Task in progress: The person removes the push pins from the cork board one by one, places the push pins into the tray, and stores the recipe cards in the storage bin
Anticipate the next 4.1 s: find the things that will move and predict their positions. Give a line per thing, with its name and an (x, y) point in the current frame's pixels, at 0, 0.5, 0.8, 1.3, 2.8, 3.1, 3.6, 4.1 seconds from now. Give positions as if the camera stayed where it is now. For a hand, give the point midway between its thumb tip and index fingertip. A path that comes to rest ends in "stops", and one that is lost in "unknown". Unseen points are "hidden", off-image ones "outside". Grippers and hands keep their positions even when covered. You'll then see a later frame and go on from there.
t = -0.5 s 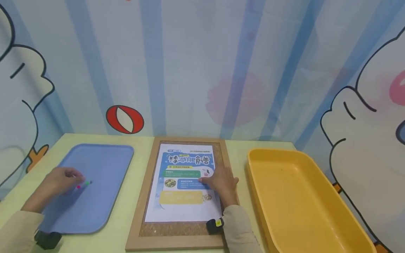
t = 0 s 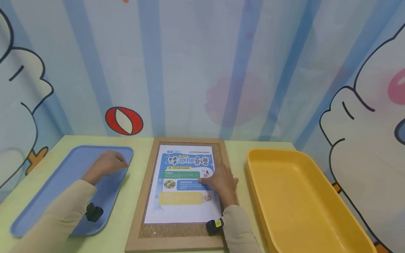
left hand: (132, 162) (160, 154) (165, 149) (165, 145) (162, 152) (161, 161) (160, 165) (160, 164)
right hand: (207, 163) (206, 169) (207, 169) (207, 167) (207, 167) (207, 165) (207, 164) (214, 167)

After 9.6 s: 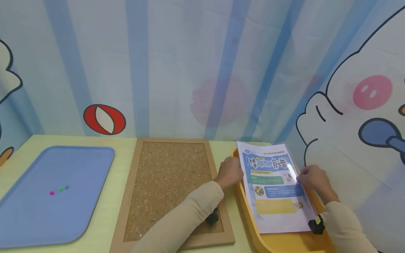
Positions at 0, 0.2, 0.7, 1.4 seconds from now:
right hand: (293, 174) (291, 175) (288, 176) (284, 172)

